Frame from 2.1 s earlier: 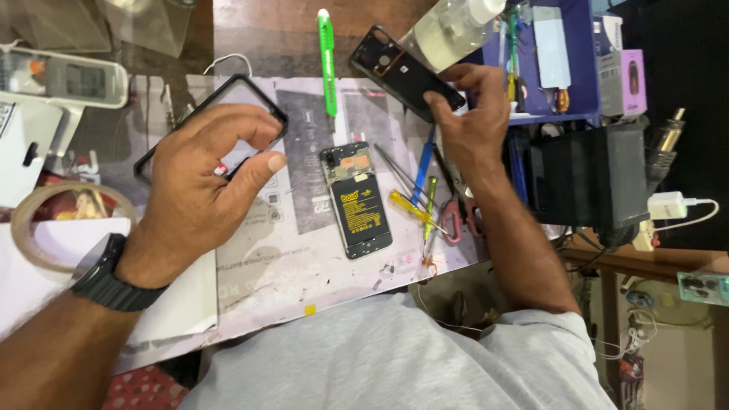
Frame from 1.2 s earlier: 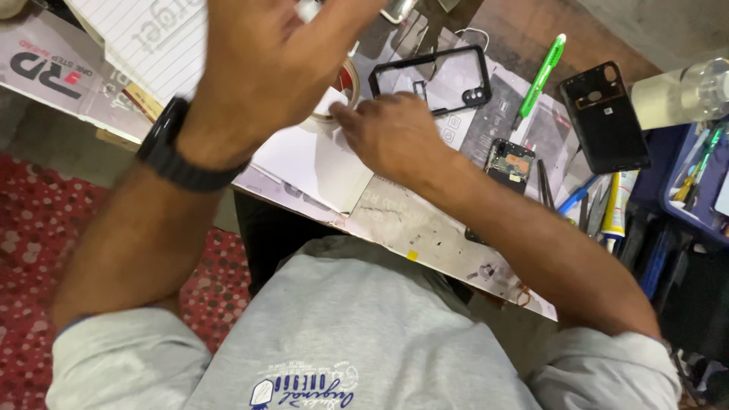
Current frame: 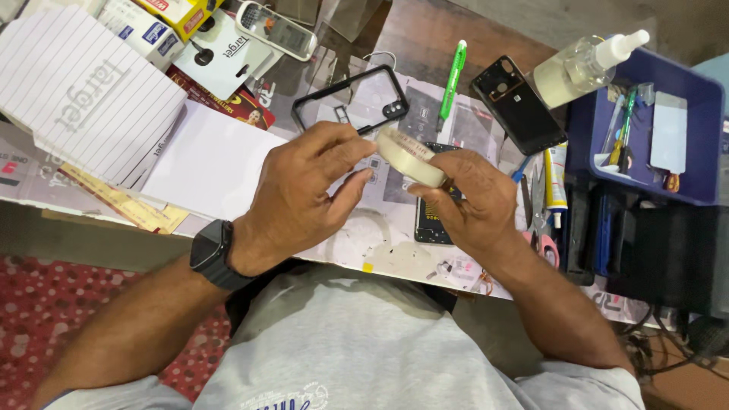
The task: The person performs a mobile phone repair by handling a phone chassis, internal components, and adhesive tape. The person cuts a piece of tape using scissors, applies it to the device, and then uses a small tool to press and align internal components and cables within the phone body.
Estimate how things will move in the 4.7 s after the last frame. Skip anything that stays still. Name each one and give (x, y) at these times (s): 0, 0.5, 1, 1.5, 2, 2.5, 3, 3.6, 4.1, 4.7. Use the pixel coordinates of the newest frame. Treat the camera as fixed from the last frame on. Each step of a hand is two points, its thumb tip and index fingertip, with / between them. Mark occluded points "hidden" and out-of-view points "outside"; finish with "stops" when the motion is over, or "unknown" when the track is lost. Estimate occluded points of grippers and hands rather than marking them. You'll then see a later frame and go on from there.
roll of clear tape: (409, 157) (412, 170) (413, 185) (423, 215) (433, 225) (440, 229) (438, 216) (415, 184) (417, 162) (441, 138)
pink-handled scissors: (541, 225) (541, 225) (541, 225) (541, 225) (541, 225) (541, 225) (541, 225) (541, 225) (541, 208) (544, 210)
left hand: (369, 175)/(371, 145) (380, 184)/(384, 168) (377, 185)/(371, 181) (389, 216)/(395, 197) (405, 210)/(404, 201) (417, 207)/(409, 210) (397, 184)/(398, 195) (366, 176)/(372, 179) (368, 150)/(376, 155) (390, 129)/(391, 134)
right hand: (413, 190)/(429, 165) (416, 200)/(430, 179) (412, 214)/(426, 190) (430, 236)/(438, 213) (444, 244)/(448, 228) (454, 246)/(454, 235) (456, 237)/(449, 231) (531, 202)/(536, 184) (543, 210)/(543, 200) (531, 234)/(552, 231)

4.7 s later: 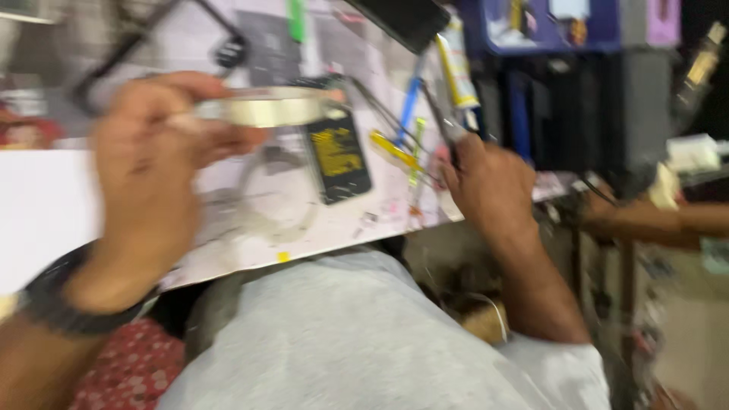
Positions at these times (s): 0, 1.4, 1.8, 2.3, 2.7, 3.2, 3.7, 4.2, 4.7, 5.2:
roll of clear tape: (277, 107) (321, 47) (327, 67) (311, 74) (72, 203) outside stops
pink-handled scissors: (449, 137) (292, 154) (292, 151) (281, 150) (436, 205) (424, 156) (438, 178) stops
small piece of clear tape: hidden hidden hidden hidden hidden hidden (344, 42) (334, 46) (335, 54) (316, 38)
left hand: (193, 124)/(196, 132) (223, 49)/(250, 60) (227, 61)/(265, 61) (216, 77)/(253, 66) outside/(8, 206) (4, 137)/(40, 135) (327, 44)/(332, 66) (326, 54)/(330, 56) (330, 55)/(334, 62) (307, 35)/(308, 36)
right hand: (444, 167)/(463, 156) (311, 206)/(283, 163) (305, 194)/(283, 158) (294, 189)/(278, 167) (440, 236)/(448, 200) (432, 178)/(447, 184) (405, 111)/(414, 100) (346, 70)/(347, 43) (345, 67)/(348, 54) (422, 61)/(431, 42)

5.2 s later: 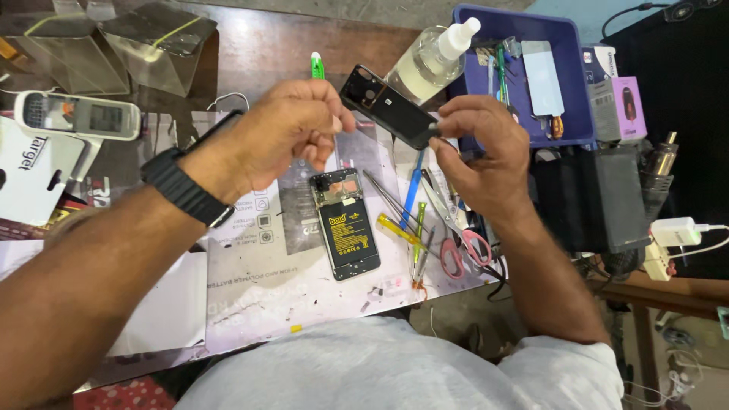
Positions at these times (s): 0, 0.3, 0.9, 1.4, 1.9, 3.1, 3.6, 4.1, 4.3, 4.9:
black phone back cover: (390, 107) (389, 111) (373, 135) (337, 168) (277, 125) (227, 107) (235, 104) (254, 106) (247, 101) (241, 99)
left hand: (336, 121)/(336, 121) (333, 123)/(330, 121) (310, 149)/(302, 93) (281, 171)/(281, 151) (225, 153)/(214, 137) (206, 157)/(190, 146) (222, 167)/(199, 152) (247, 183)/(221, 162) (232, 173)/(212, 157) (227, 167)/(208, 156)
right hand: (435, 140)/(442, 127) (425, 136)/(437, 108) (432, 150)/(460, 122) (402, 157)/(418, 115) (349, 193)/(351, 175) (281, 162)/(293, 181) (287, 161)/(291, 180) (283, 160)/(280, 162) (284, 159)/(289, 169) (282, 157)/(283, 164)

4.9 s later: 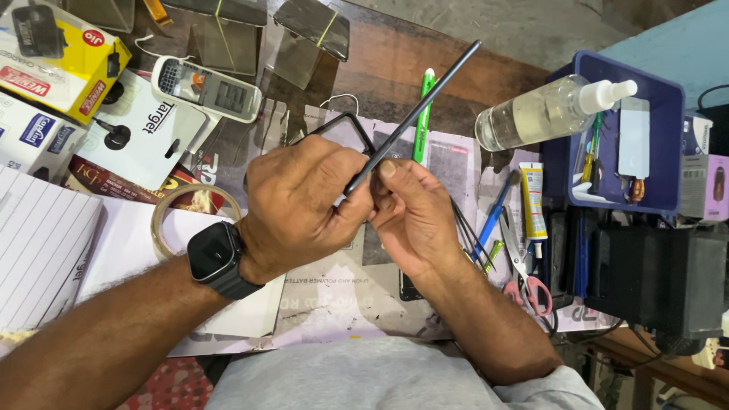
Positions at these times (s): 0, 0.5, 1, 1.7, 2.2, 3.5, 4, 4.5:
black phone back cover: (412, 117) (416, 123) (402, 107) (396, 105) (388, 105) (387, 104) stops
left hand: (366, 176)/(360, 164) (369, 177)/(367, 163) (354, 154)/(351, 138) (361, 158)/(368, 143) (365, 152)/(358, 146) (362, 155)/(353, 148) (360, 155)/(350, 146) (356, 152)/(344, 139)
right hand: (392, 167)/(390, 175) (396, 160)/(385, 166) (405, 163)/(378, 163) (403, 162)/(374, 157) (394, 172)/(370, 159) (395, 207)/(362, 165) (391, 216)/(364, 166) (395, 220)/(369, 165)

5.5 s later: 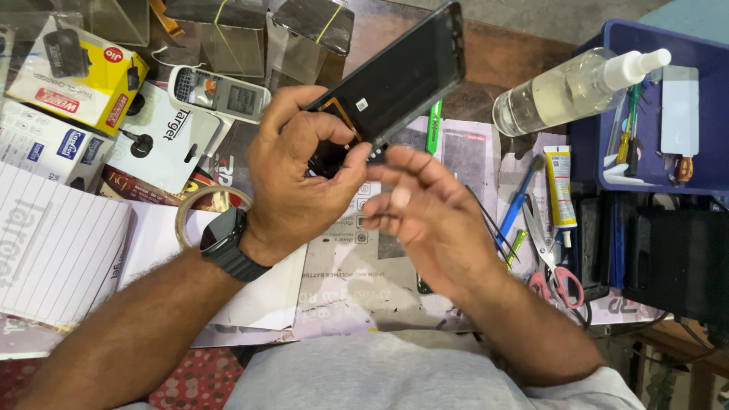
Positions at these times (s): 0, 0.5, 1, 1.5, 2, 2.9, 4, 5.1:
black phone back cover: (384, 91) (413, 116) (415, 124) (414, 126) (414, 127) (408, 125) (410, 158) (410, 201)
left hand: (364, 149)/(341, 134) (377, 170)/(358, 150) (380, 171)/(361, 154) (381, 172)/(362, 156) (385, 176)/(360, 158) (367, 154)/(370, 140) (355, 143)/(357, 159) (364, 171)/(396, 143)
right hand: (404, 188)/(390, 154) (415, 159)/(406, 148) (405, 165)/(400, 148) (403, 166)/(399, 151) (402, 169)/(398, 152) (439, 166)/(471, 98) (448, 169)/(460, 160) (440, 210)/(465, 154)

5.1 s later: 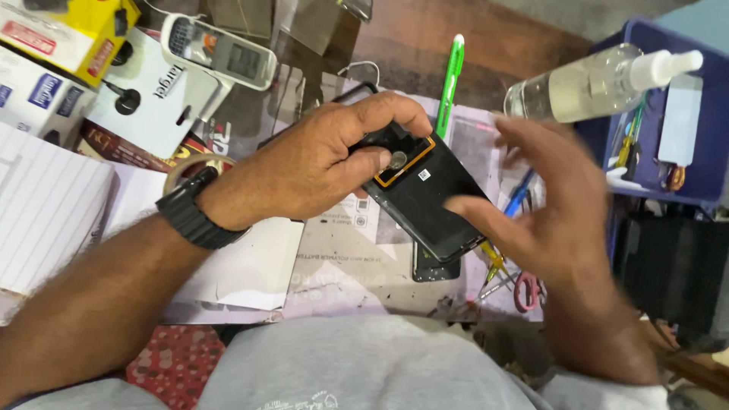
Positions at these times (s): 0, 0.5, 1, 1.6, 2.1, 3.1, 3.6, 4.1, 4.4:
black phone back cover: (428, 191) (433, 173) (412, 167) (400, 169) (406, 166) (429, 192) (420, 193) stops
left hand: (383, 155)/(421, 129) (369, 147)/(393, 104) (369, 143)/(381, 103) (362, 142)/(370, 91) (363, 141)/(373, 77) (399, 160)/(410, 106) (401, 160)/(406, 113) (397, 155)/(403, 115) (397, 154)/(403, 118)
right hand: (456, 204)/(490, 148) (437, 189)/(437, 180) (414, 186)/(427, 183) (404, 184)/(418, 180) (405, 184)/(419, 181) (440, 179)/(411, 170) (430, 177)/(396, 166) stops

